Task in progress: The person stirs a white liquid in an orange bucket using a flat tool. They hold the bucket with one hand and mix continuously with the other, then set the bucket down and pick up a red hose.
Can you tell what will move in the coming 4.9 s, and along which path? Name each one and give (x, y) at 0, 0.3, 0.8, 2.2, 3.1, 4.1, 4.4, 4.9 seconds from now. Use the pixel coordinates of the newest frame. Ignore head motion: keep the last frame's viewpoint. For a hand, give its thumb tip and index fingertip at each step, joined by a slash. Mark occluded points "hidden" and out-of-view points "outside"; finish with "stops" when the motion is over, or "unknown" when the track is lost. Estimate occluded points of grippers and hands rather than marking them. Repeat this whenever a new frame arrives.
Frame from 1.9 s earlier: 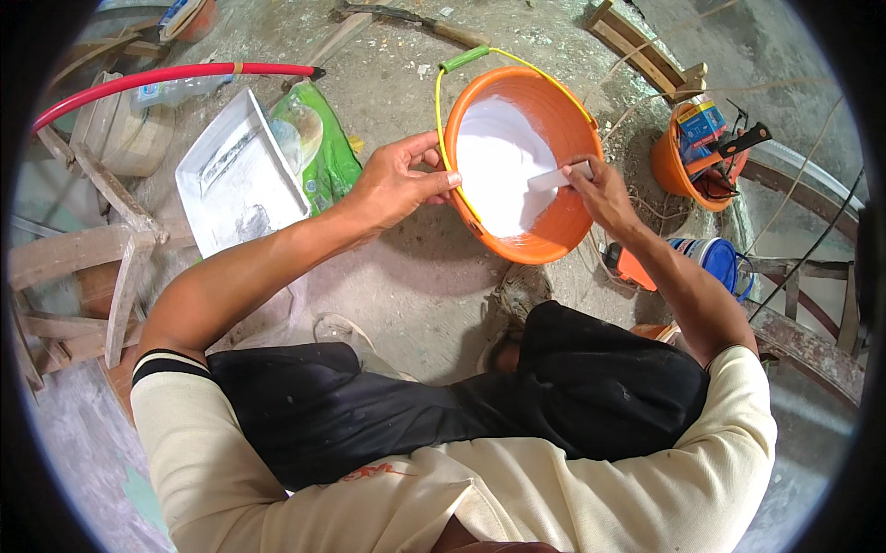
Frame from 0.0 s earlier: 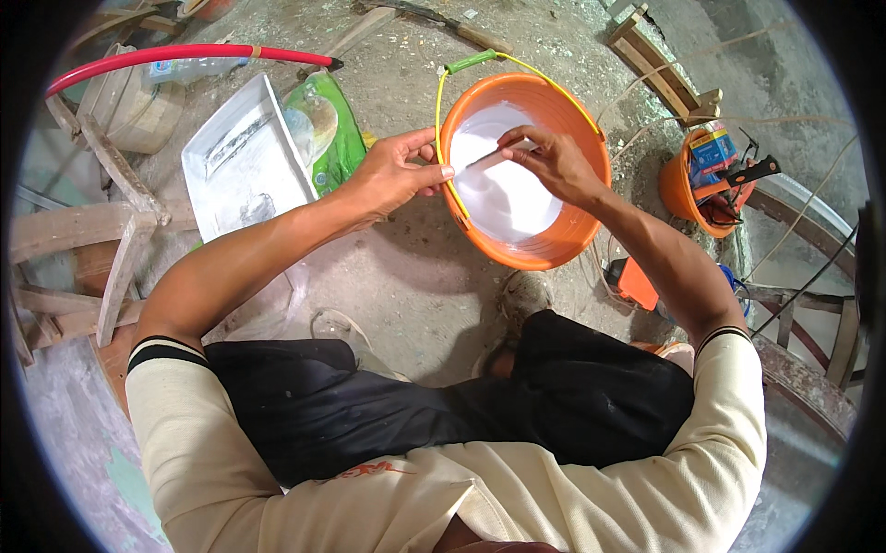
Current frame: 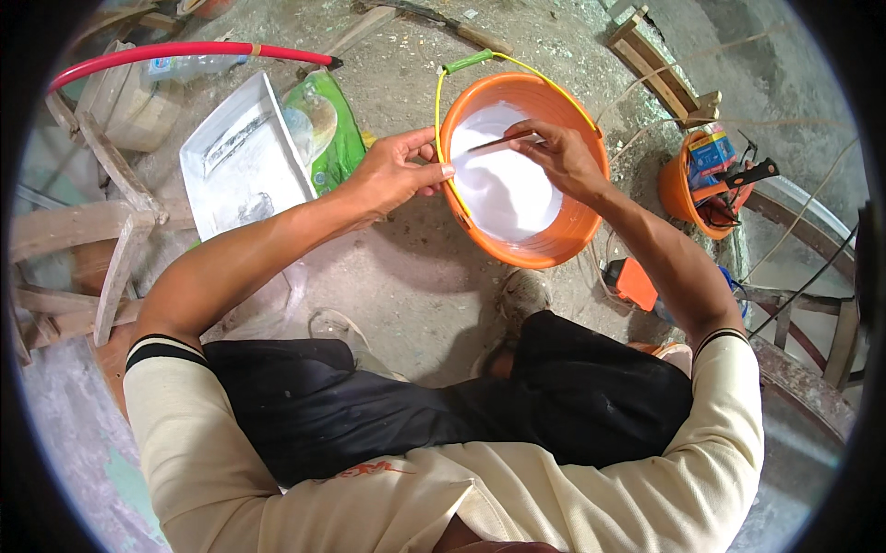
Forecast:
orange bucket with yellow handle: (523, 169) (523, 167) (507, 162) stops
flat stirring stick: (496, 144) (544, 175) (517, 138) (520, 185) (473, 138) (496, 199) (502, 128) (485, 134)
left hand: (455, 170)/(455, 141) (455, 166)/(456, 144) (438, 164)/(444, 144) (432, 163)/(436, 147) (431, 162)/(435, 143) (431, 164)/(433, 145) (431, 163)/(435, 140) (436, 164)/(442, 139)
right hand: (512, 146)/(509, 138) (551, 185)/(547, 178) (539, 142)/(534, 133) (533, 181)/(530, 174) (493, 139)/(488, 131) (508, 194)/(505, 186) (520, 131)/(515, 122) (507, 136)/(500, 127)

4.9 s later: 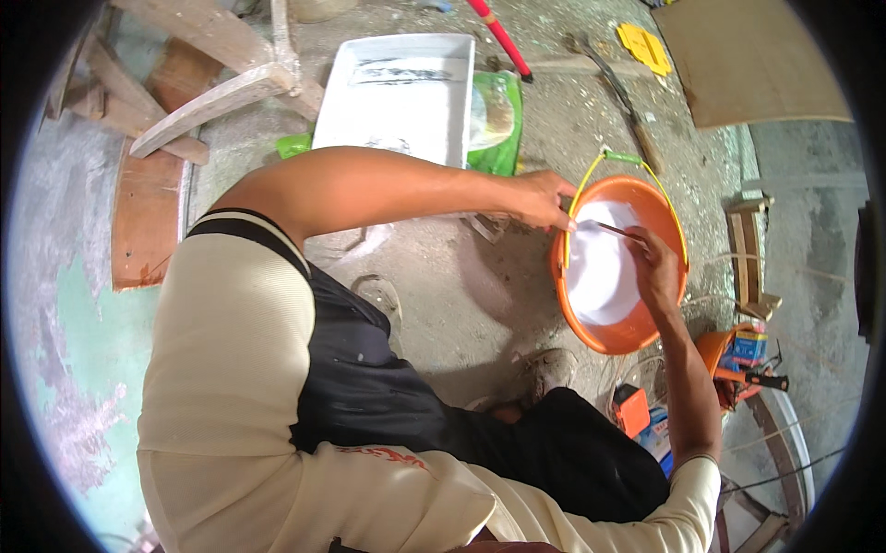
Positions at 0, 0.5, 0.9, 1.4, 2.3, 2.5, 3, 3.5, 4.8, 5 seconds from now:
flat stirring stick: (613, 229) (594, 252) (603, 292) (629, 273) (599, 234) (631, 256) (624, 233) (607, 231) (629, 236) (607, 294)
right hand: (629, 243)/(628, 232) (612, 263)/(612, 255) (613, 301)/(613, 292) (642, 283)/(641, 275) (619, 248)/(618, 238) (641, 268)/(640, 257) (633, 247)/(634, 237) (618, 246)/(619, 235) (638, 249)/(637, 240) (619, 302)/(617, 294)

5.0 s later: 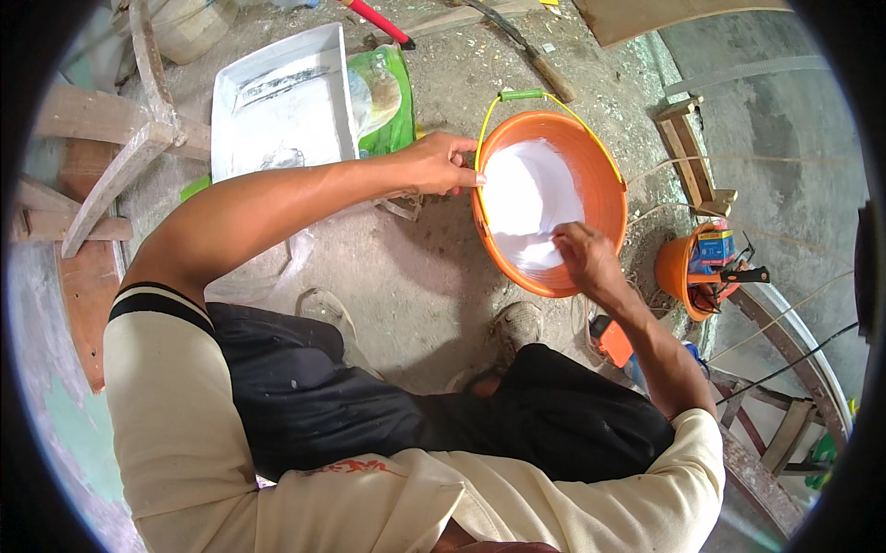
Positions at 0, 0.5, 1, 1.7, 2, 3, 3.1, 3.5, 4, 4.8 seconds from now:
flat stirring stick: (545, 236) (565, 190) (545, 167) (557, 175) (519, 227) (567, 189) (555, 219) (544, 170) (526, 216) (527, 174)
right hand: (560, 241)/(556, 234) (580, 198)/(579, 190) (559, 178)/(557, 167) (569, 187)/(567, 178) (536, 226)/(534, 220) (584, 201)/(581, 191) (572, 230)/(568, 220) (562, 180)/(559, 169) (545, 218)/(543, 208) (549, 190)/(545, 178)

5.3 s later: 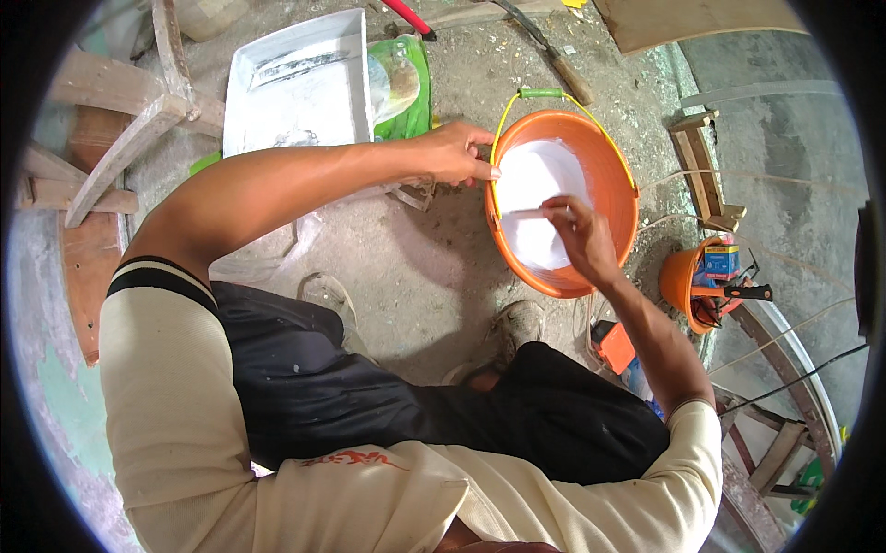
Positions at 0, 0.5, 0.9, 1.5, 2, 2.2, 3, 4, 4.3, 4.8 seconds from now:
flat stirring stick: (530, 214) (554, 228) (553, 167) (540, 179) (535, 232) (552, 173) (570, 178) (544, 242) (560, 173) (527, 210)
right hand: (550, 217)/(549, 210) (570, 243)/(569, 230) (568, 182)/(566, 170) (559, 191)/(556, 180) (553, 241)/(550, 231) (567, 186)/(564, 176) (580, 191)/(579, 182) (559, 249)/(557, 240) (574, 192)/(571, 180) (550, 221)/(547, 211)

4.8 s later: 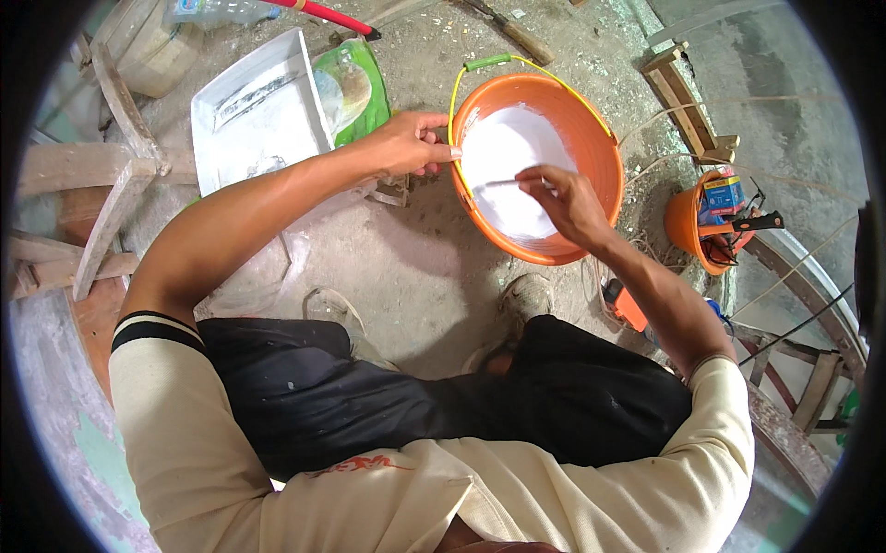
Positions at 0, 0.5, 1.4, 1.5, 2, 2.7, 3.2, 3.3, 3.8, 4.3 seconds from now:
flat stirring stick: (504, 182) (533, 211) (505, 181) (521, 133) (516, 216) (547, 156) (519, 141) (536, 135) (513, 182) (529, 205)
right hand: (529, 189)/(525, 179) (546, 214)/(545, 206) (527, 181)/(524, 173) (538, 144)/(533, 132) (536, 226)/(527, 213) (567, 171)/(560, 158) (541, 154)/(536, 142) (555, 150)/(549, 137) (531, 183)/(528, 173) (545, 213)/(539, 201)

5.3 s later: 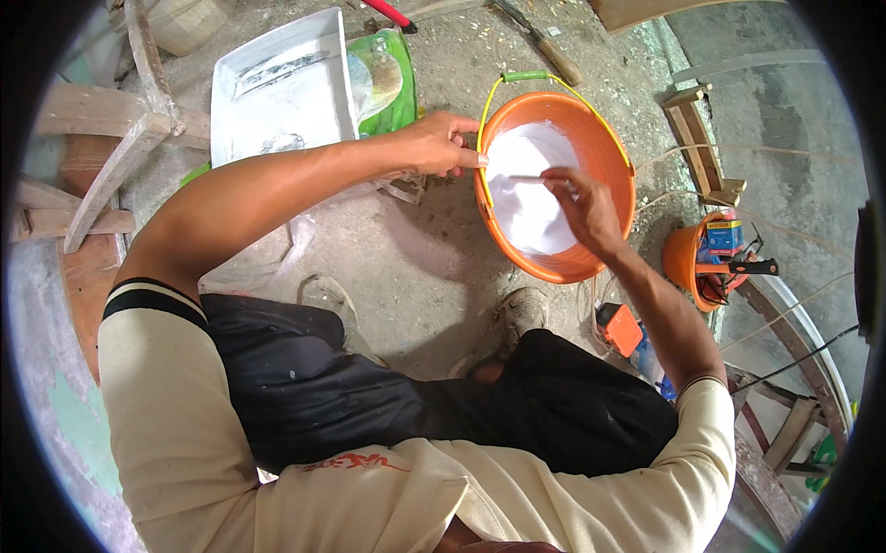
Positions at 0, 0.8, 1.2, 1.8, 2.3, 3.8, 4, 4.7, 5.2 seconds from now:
flat stirring stick: (530, 178) (550, 154) (533, 229) (540, 224) (559, 166) (550, 216) (521, 200) (523, 183) (528, 219)
right hand: (551, 188)/(547, 178) (565, 169)/(561, 158) (552, 231)/(547, 221) (557, 231)/(553, 219) (573, 183)/(567, 169) (566, 216)/(563, 207) (542, 200)/(541, 190) (543, 190)/(541, 179) (545, 216)/(544, 208)

